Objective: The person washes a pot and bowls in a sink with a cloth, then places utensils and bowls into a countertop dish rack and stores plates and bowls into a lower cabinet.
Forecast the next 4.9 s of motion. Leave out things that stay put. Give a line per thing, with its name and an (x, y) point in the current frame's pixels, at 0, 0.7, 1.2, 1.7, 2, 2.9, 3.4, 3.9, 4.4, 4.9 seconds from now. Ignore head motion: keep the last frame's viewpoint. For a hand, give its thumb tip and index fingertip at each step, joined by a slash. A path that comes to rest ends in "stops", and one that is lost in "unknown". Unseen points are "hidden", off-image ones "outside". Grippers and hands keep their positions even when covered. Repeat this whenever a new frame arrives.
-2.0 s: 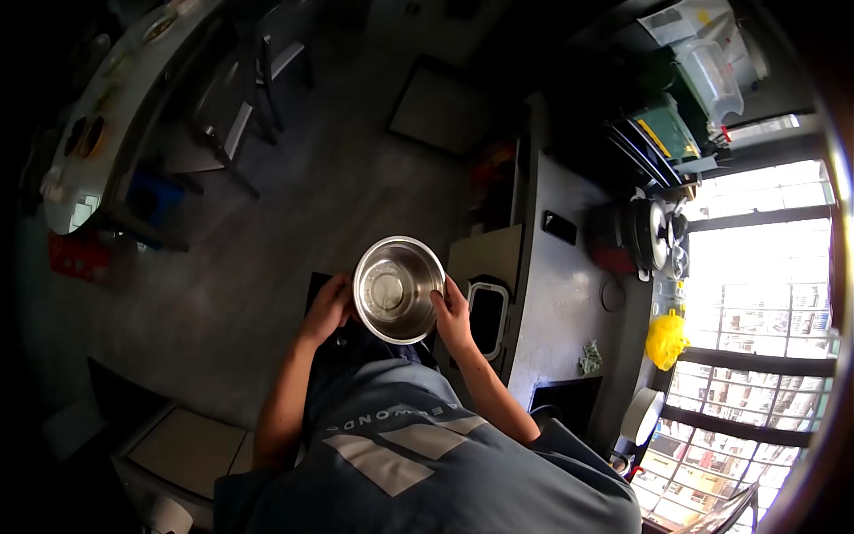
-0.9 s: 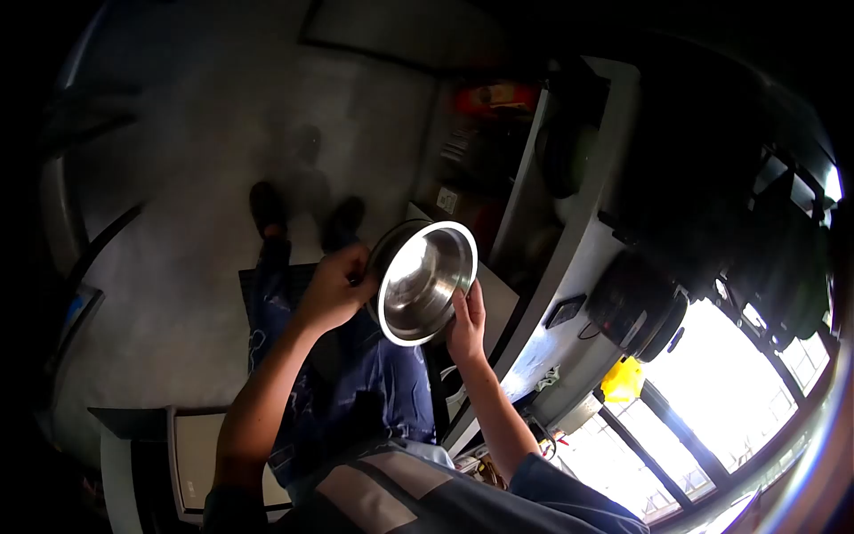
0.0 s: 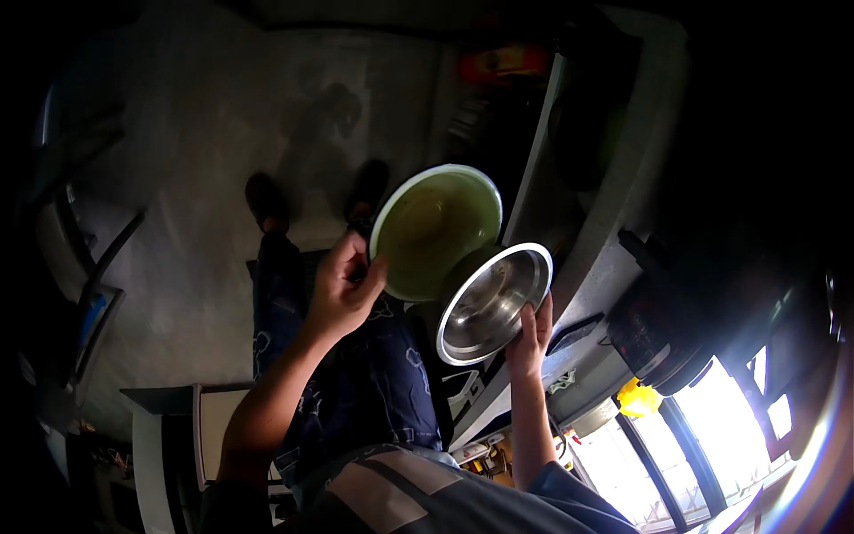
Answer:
stainless steel bowl: (494, 304) (445, 303) (453, 320) (486, 410) (501, 399) (472, 320) (515, 276) (578, 275) (582, 278) (587, 274)
green bowl: (435, 231) (392, 245) (404, 270) (419, 404) (443, 351) hidden hidden (609, 177) stops
metal spoon: hidden hidden hidden hidden hidden hidden (554, 167) (524, 196) (492, 227) (484, 228)
left hand: (388, 257)/(370, 265) (352, 261)/(336, 267) (359, 293)/(339, 299) (361, 407)/(340, 419) (381, 350)/(363, 357) (611, 174)/(605, 161) (603, 174)/(606, 165) (584, 209)/(585, 194) (545, 247)/(546, 237) (537, 245)/(536, 237)
right hand: (526, 306)/(535, 279) (479, 303)/(484, 281) (488, 322)/(496, 295) (524, 403)/(538, 363) (527, 401)/(535, 366) (489, 329)/(492, 316) (516, 292)/(524, 284) (555, 295)/(555, 288) (574, 284)/(574, 278) (583, 274)/(582, 267)

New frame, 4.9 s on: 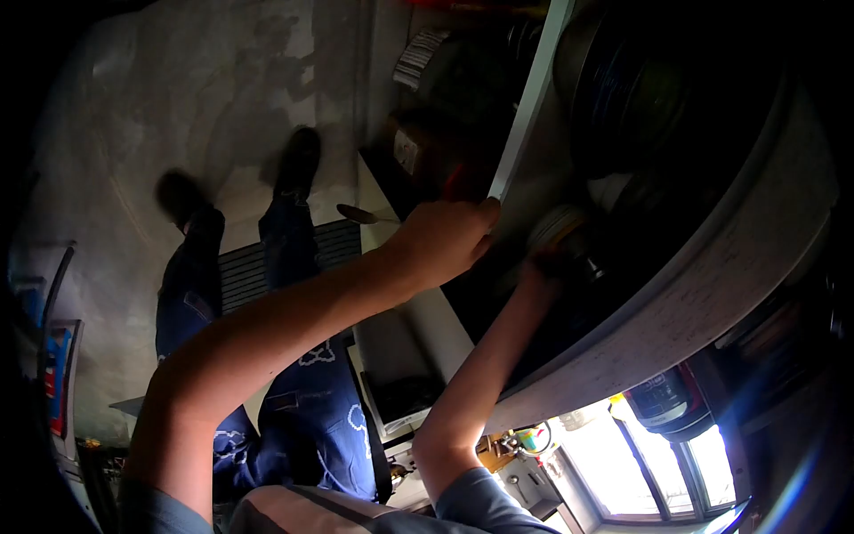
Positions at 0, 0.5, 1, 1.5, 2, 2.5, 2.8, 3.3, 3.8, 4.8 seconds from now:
metal spoon: (378, 219) (378, 217) (374, 231) (524, 458) outside outside hidden hidden hidden hidden
left hand: (485, 241)/(481, 225) (485, 241)/(480, 222) (483, 253)/(476, 236) (536, 400)/(528, 377) unknown
right hand: (569, 260)/(569, 247) (569, 273)/(569, 257) (556, 237)/(547, 226) (399, 394)/(408, 356) outside outside unknown

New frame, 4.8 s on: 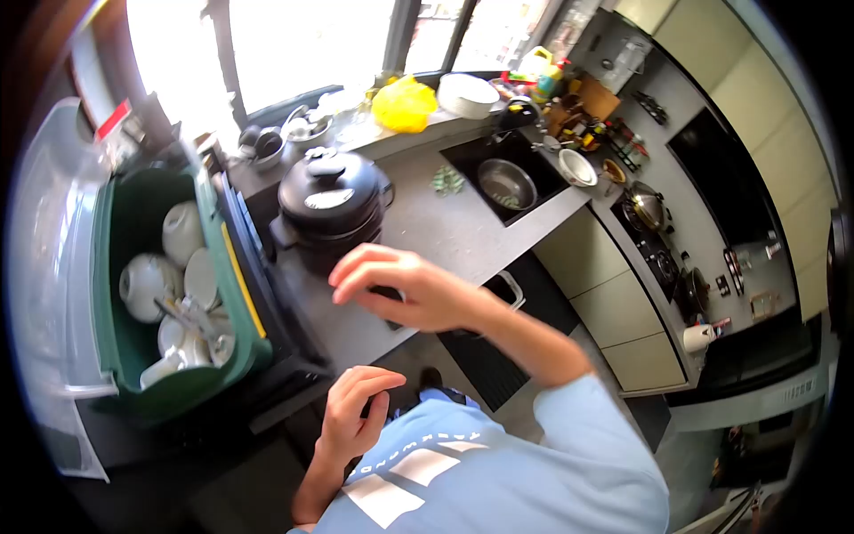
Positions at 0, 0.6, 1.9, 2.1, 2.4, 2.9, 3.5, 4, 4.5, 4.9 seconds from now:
small white bowl: (578, 167) (578, 167) (578, 167) (578, 167) (578, 167) (578, 167) (577, 169) (581, 159) (566, 150) (560, 156)
left hand: (382, 389)/(397, 379) (601, 328)/(608, 322) (612, 199)/(610, 199) (606, 189)/(604, 188) (601, 179)/(597, 177) (585, 169)/(582, 167) (573, 167)/(562, 161) (573, 157)/(565, 154) stops
right hand: (363, 300)/(345, 296) (593, 339)/(589, 333) (625, 215)/(621, 212) (621, 196)/(617, 192) (608, 181)/(605, 177) (597, 176)/(594, 172) (585, 170)/(585, 165) (590, 158)/(587, 153) (573, 154)/(567, 141) (568, 162)/(561, 153)

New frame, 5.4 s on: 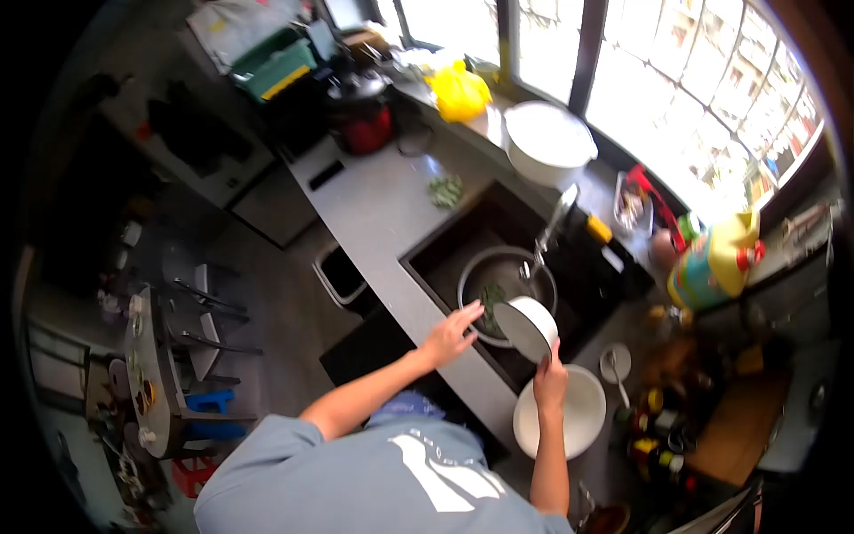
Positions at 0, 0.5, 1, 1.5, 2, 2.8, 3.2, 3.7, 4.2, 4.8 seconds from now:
small white bowl: (526, 328) (430, 322) (287, 321) (246, 300) (258, 246) (279, 219) (270, 192) (278, 173) (295, 166) hidden
left hand: (474, 337)/(481, 310) (399, 326)/(392, 310) (271, 337)/(273, 328) (239, 316)/(241, 310) (249, 257)/(253, 258) (270, 226)/(272, 223) (276, 199)/(275, 194) (284, 178)/(280, 176) (303, 170)/(295, 166) (303, 229)/(305, 225)
right hand: (545, 359)/(555, 340) (456, 346)/(451, 339) (309, 325)/(310, 325) (256, 300)/(262, 297) (268, 248)/(273, 250) (287, 233)/(289, 242) (284, 229)/(288, 235) (279, 238)/(284, 245) (285, 235)/(292, 244) (296, 241)/(299, 245)

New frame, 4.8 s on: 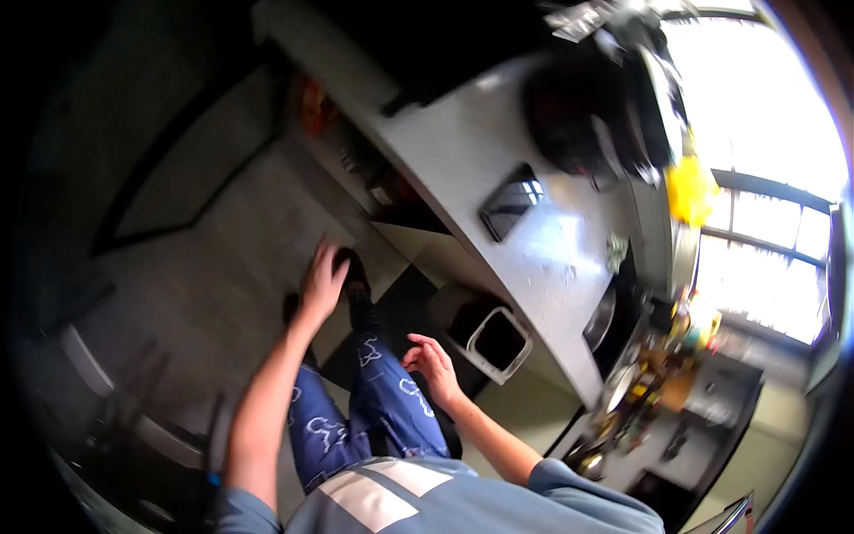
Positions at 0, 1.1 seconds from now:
left hand: (343, 263)/(334, 244) (560, 439)/(562, 432)
right hand: (425, 345)/(408, 337) (548, 456)/(545, 448)

